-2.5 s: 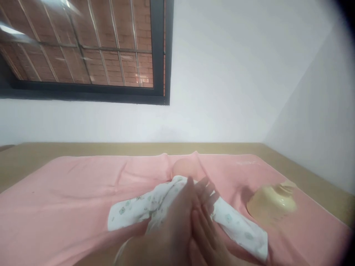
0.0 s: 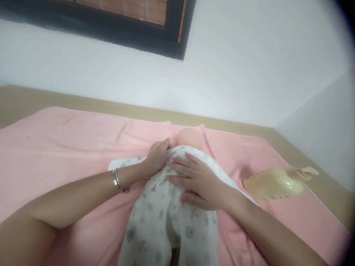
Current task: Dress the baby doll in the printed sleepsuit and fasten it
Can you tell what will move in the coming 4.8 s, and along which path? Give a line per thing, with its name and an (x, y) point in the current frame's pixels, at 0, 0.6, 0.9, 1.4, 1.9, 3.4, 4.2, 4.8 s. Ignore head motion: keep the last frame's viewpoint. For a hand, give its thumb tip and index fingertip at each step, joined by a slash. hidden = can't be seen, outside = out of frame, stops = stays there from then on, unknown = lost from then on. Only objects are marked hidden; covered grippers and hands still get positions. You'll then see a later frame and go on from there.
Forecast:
white printed baby sleepsuit: (173, 201) (172, 199) (174, 197) (178, 195) (179, 195) (180, 202) (180, 199) (179, 202)
left hand: (170, 139)/(174, 154) (170, 142)/(173, 155) (174, 145)/(169, 158) (184, 161)/(182, 152) (183, 155)/(177, 161) (187, 158)/(180, 163) (185, 156)/(181, 159) (186, 156)/(177, 163)
right hand: (179, 200)/(164, 182) (183, 185)/(169, 170) (190, 176)/(191, 156) (195, 158)/(198, 168) (196, 156)/(198, 167) (197, 154)/(201, 171) (196, 154)/(200, 163) (194, 161)/(199, 170)

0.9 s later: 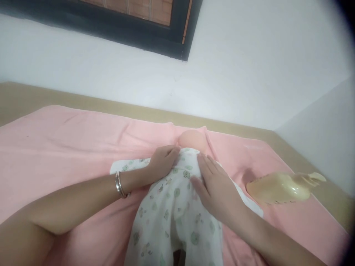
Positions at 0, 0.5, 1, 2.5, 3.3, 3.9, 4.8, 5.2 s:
white printed baby sleepsuit: (179, 201) (182, 198) (183, 199) (185, 205) (184, 202) (184, 206) stops
left hand: (178, 147)/(173, 160) (189, 163)/(187, 154) (188, 157)/(181, 163) (192, 161)/(184, 165) (190, 158)/(185, 161) (191, 159)/(181, 165) (187, 157)/(181, 165) (187, 157)/(181, 164)
right hand: (195, 179)/(195, 158) (200, 161)/(202, 171) (201, 159)/(202, 170) (201, 157)/(205, 173) (200, 157)/(205, 165) (199, 163)/(204, 173) (199, 160)/(204, 172) (200, 160)/(204, 172)

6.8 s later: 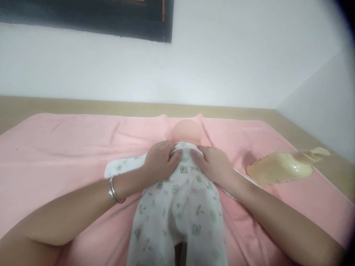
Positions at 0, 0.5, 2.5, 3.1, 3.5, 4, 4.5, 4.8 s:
left hand: (180, 150)/(173, 158) (180, 150)/(174, 158) (180, 148)/(175, 154) (180, 150)/(175, 157) (180, 152)/(181, 154) (179, 148)/(175, 157) stops
right hand: (194, 151)/(202, 161) (194, 151)/(201, 161) (203, 191)/(194, 166) (195, 153)/(202, 161) stops

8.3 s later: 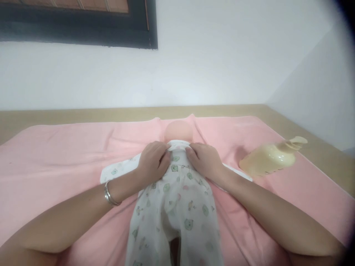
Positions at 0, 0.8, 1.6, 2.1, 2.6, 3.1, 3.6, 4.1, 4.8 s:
right hand: (188, 148)/(194, 157) (189, 148)/(194, 158) (189, 148)/(193, 158) (189, 148)/(194, 158) (187, 154)/(191, 160) (187, 155)/(191, 159) (188, 154)/(192, 159) (187, 157)/(192, 161) (188, 149)/(193, 159)

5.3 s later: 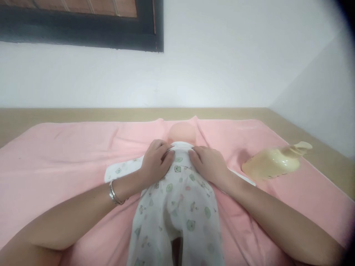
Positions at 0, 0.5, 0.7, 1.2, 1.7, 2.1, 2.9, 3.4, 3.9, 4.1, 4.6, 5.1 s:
white printed baby sleepsuit: (177, 197) (176, 196) (177, 197) (177, 197) (177, 197) (177, 197) (177, 197) (178, 196) (182, 190) (179, 190) stops
left hand: (172, 151)/(174, 151) (173, 150)/(171, 156) (172, 152)/(175, 152) (174, 150)/(169, 160) (174, 150)/(169, 157) (174, 150)/(169, 157) (174, 150)/(168, 158) (173, 159)/(177, 154) unknown
right hand: (191, 151)/(196, 161) (191, 155)/(193, 160) (191, 151)/(196, 162) (191, 151)/(196, 160) (192, 150)/(197, 161) (192, 150)/(197, 160) (192, 150)/(197, 160) (189, 153)/(194, 164) (189, 150)/(192, 158) (190, 160)/(190, 161) (189, 158)/(190, 158) (190, 148)/(195, 161)

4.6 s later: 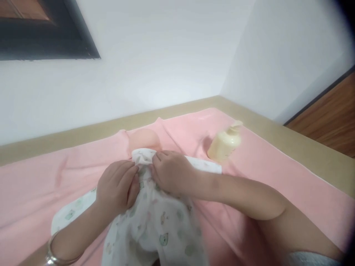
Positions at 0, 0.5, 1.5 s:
left hand: (136, 178)/(140, 170) (136, 174)/(140, 169) (133, 165)/(135, 161)
right hand: (154, 169)/(157, 167) (152, 159)/(163, 168) (152, 155)/(160, 163)

